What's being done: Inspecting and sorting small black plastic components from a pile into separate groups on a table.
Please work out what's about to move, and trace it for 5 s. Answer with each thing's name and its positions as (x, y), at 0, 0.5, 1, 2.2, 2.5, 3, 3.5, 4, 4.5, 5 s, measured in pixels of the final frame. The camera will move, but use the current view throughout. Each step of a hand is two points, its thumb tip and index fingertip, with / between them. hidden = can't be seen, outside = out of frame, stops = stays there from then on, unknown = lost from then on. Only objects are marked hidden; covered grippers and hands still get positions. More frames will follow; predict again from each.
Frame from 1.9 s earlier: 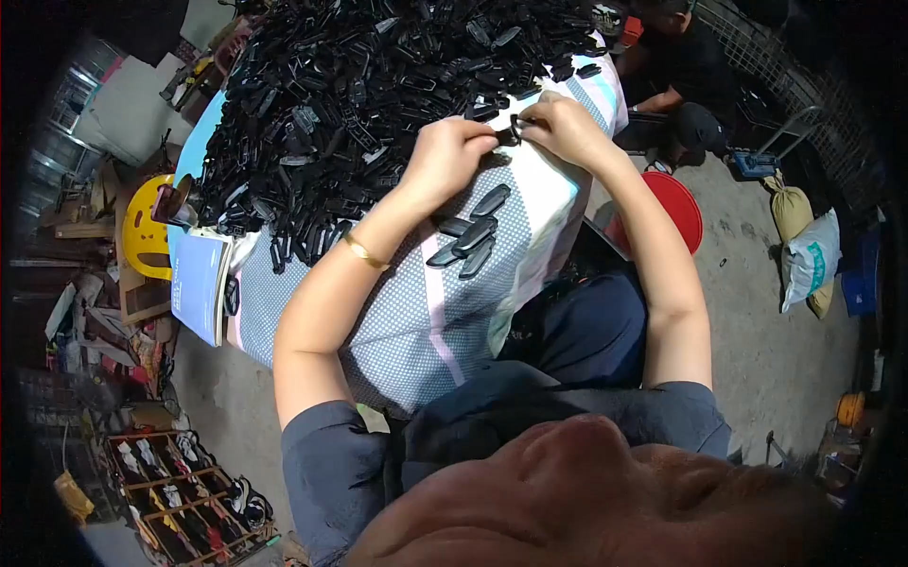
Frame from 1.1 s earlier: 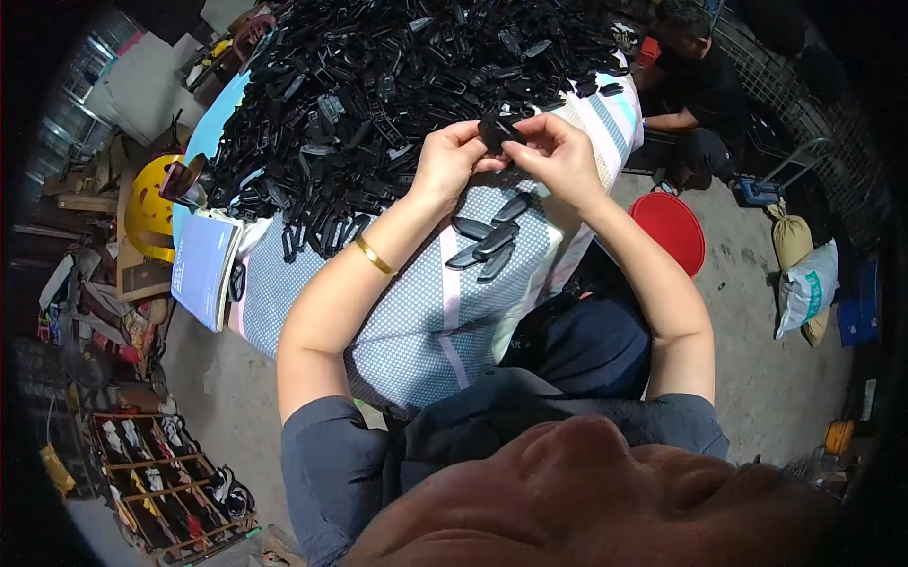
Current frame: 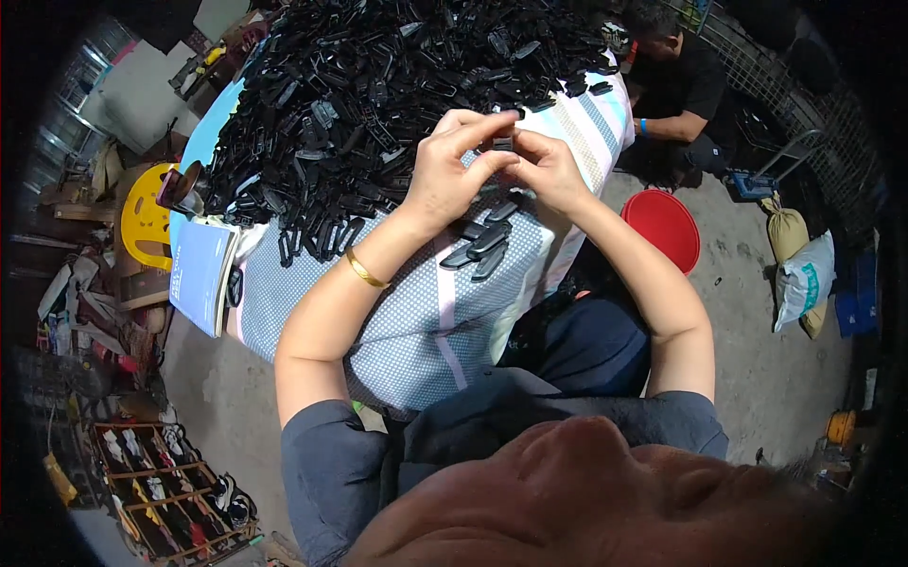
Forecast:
black plastic clip: hidden hidden hidden (478, 157) (465, 144) (455, 150) (457, 156) (430, 271) stops
left hand: (500, 154)/(509, 125) (512, 167)/(511, 146) (506, 145)/(505, 144) (469, 175)/(462, 165) (465, 155)/(466, 136) (461, 156)/(460, 132) (451, 148)/(464, 132) (446, 249)/(434, 232) (432, 170)/(420, 150) (427, 169)/(438, 150)
right hand: (495, 160)/(487, 144) (503, 195)/(492, 91) (496, 124)/(458, 101) (500, 147)/(497, 125) (486, 147)/(483, 123) (477, 167)/(474, 139) (464, 182)/(464, 156) (453, 216)/(444, 196) (462, 167)/(445, 156) (455, 163)/(438, 153)

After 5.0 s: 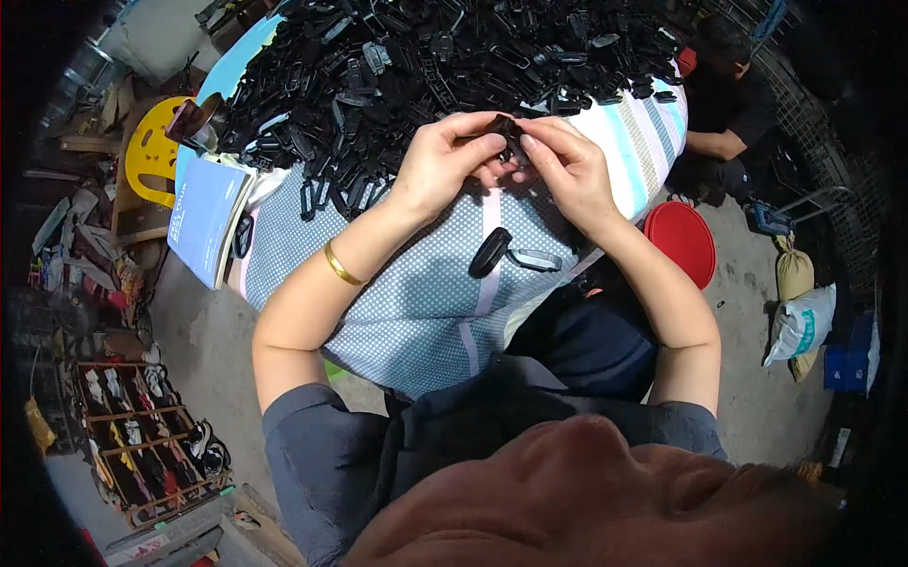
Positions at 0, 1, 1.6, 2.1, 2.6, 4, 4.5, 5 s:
black plastic clip: (506, 136) (497, 138) (477, 193) (461, 239) stops
black plastic clip: hidden hidden hidden hidden (456, 129) (478, 134) (502, 211) (516, 245)
left hand: (495, 141)/(507, 122) (482, 132)/(497, 113) (498, 234)/(496, 209) (458, 175)/(458, 159) (450, 112)/(456, 115) (464, 128)/(479, 112) (481, 161)/(476, 132) (480, 137)/(484, 112)
right hand: (527, 142)/(510, 126) (493, 159)/(489, 144) (492, 169)/(483, 144) (520, 149)/(505, 123) (518, 183)/(492, 155) (483, 156)/(489, 131) (519, 214)/(524, 188) (534, 132)/(524, 114)

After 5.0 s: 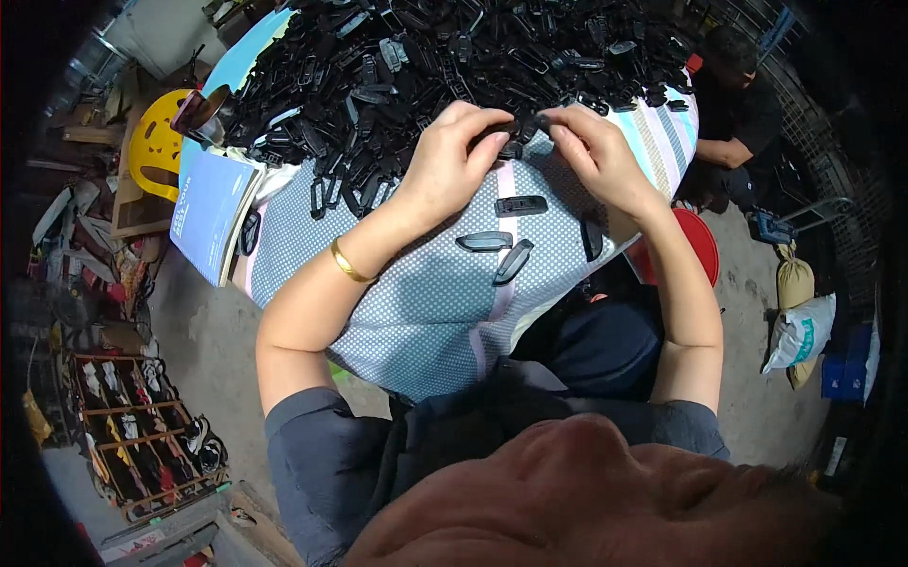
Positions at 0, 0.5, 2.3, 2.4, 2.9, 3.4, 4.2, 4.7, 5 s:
black plastic clip: (499, 132) (507, 135) (535, 222) stops
black plastic clip: hidden hidden (530, 135) (516, 130) (507, 128) (515, 155) (504, 220) stops
left hand: (499, 140)/(504, 115) (492, 143)/(500, 117) (512, 157)/(506, 140) (504, 136)/(494, 121) (495, 125)/(502, 105) (508, 169)/(518, 153) (504, 145)/(508, 123) (494, 137)/(500, 112) (497, 133)/(509, 115)
right hand: (553, 137)/(543, 118) (527, 138)/(511, 125) (546, 137)/(535, 123) (536, 138)/(524, 125) (513, 143)/(515, 127) (534, 160)/(530, 139) (558, 111)/(550, 90) (523, 139)/(518, 132) (506, 156)/(510, 143)

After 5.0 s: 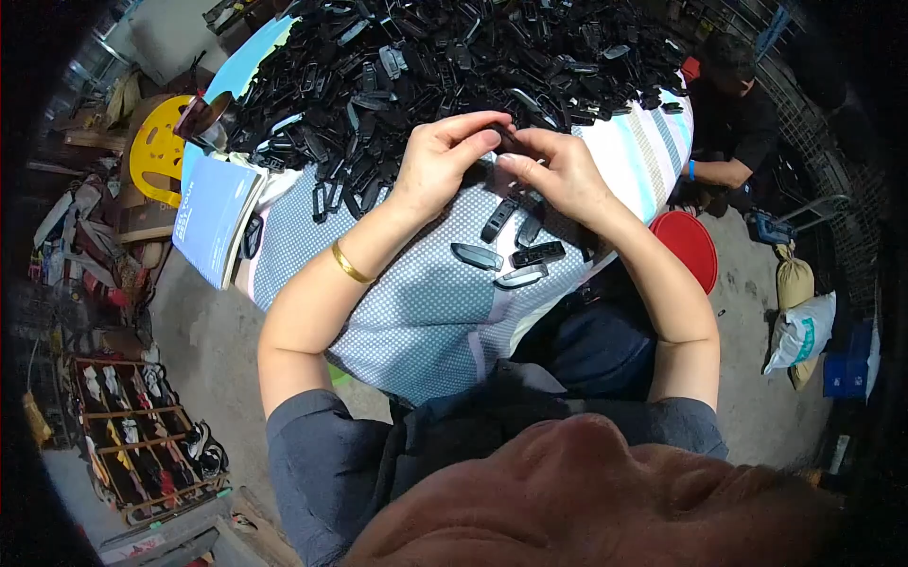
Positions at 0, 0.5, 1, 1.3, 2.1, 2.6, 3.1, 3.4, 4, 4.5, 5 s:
black plastic clip: (506, 140) (519, 236) (534, 256) stops
black plastic clip: hidden (565, 151) (564, 124) (515, 137) (513, 131) (516, 145) (474, 255) stops
left hand: (492, 137)/(503, 120) (529, 212)/(544, 191) (513, 146)/(514, 123) (516, 152)/(512, 134) (499, 142)/(499, 117) (499, 138)/(513, 121) (479, 179)/(478, 158) (489, 165)/(486, 153) (486, 126)/(496, 113) (497, 140)/(490, 113) (494, 134)/(493, 109)
right hand: (501, 160)/(505, 147) (565, 163)/(569, 140) (561, 143)/(554, 108) (531, 139)/(527, 113) (521, 154)/(524, 130) (506, 169)/(512, 149) (513, 165)/(512, 146) (544, 140)/(557, 124) (544, 123)/(550, 117) (515, 134)/(512, 105) (508, 141)/(512, 118)

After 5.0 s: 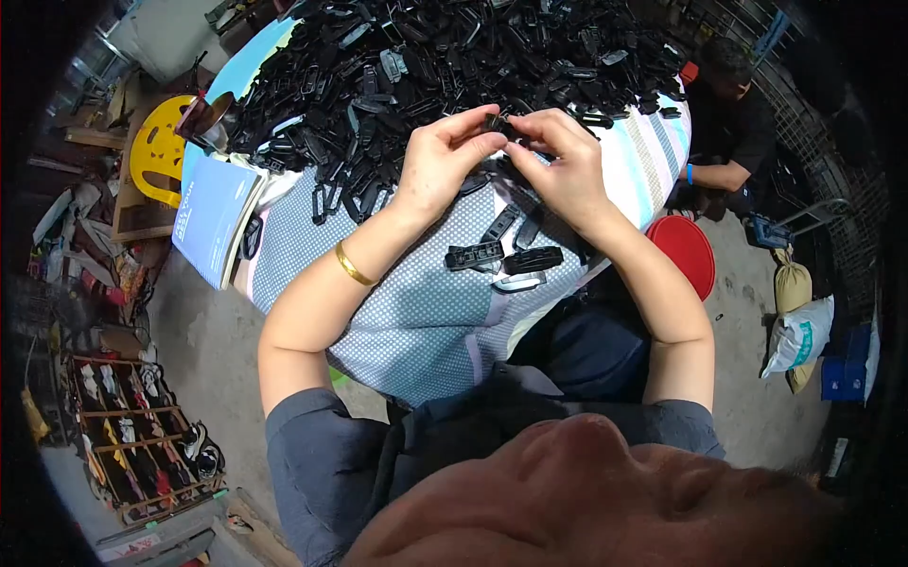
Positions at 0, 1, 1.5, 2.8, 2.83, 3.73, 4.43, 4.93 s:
black plastic clip: (499, 126) (501, 230) stops
black plastic clip: hidden (474, 178) (481, 134) (501, 137) (502, 137) (498, 222) stops
black plastic clip: (516, 171) (516, 171) (516, 171) hidden hidden (514, 171) (501, 139) (504, 133)
left hand: (494, 138)/(494, 113) (485, 196)/(476, 168) (488, 142)/(491, 122) (487, 125)/(505, 110) (487, 125)/(506, 112) (521, 185)/(524, 165) (502, 150)/(505, 130) (493, 142)/(496, 116)
right hand: (509, 145)/(512, 122) (549, 128)/(563, 121) (550, 125)/(552, 114) (496, 160)/(502, 149) (496, 159)/(503, 148) (566, 126)/(568, 111) (539, 102)/(542, 95) (515, 131)/(505, 130)

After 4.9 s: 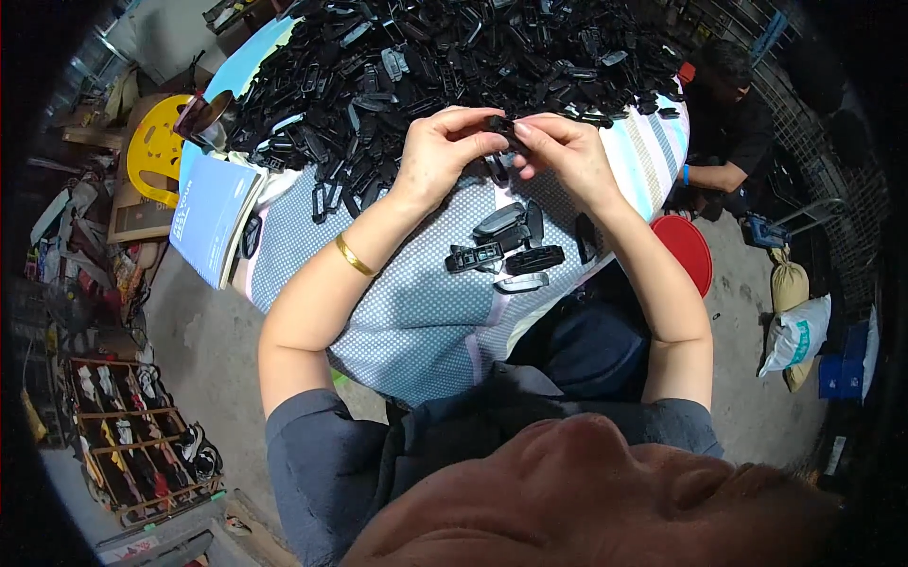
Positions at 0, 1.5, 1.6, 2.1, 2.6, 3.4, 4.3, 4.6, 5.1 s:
black plastic clip: (505, 132) (500, 171) hidden hidden hidden hidden hidden hidden hidden
black plastic clip: hidden (541, 141) (539, 144) (488, 139) (506, 128) (500, 133) (501, 220) stops
black plastic clip: hidden hidden hidden hidden hidden hidden (515, 145) (536, 116) (500, 121)
left hand: (494, 141)/(497, 115) (517, 196)/(525, 158) (528, 229)/(536, 189) (466, 104)/(471, 107) (489, 130)/(496, 114) (483, 122)/(498, 107) (466, 159)/(467, 149) (491, 138)/(487, 127) (485, 131)/(488, 105)
right hand: (516, 130)/(506, 129) (544, 154)/(549, 128) (545, 156)/(550, 137) (480, 158)/(504, 128) (517, 124)/(508, 114) (489, 157)/(494, 147) (524, 164)/(509, 135) (530, 124)/(535, 101) (507, 140)/(513, 115)

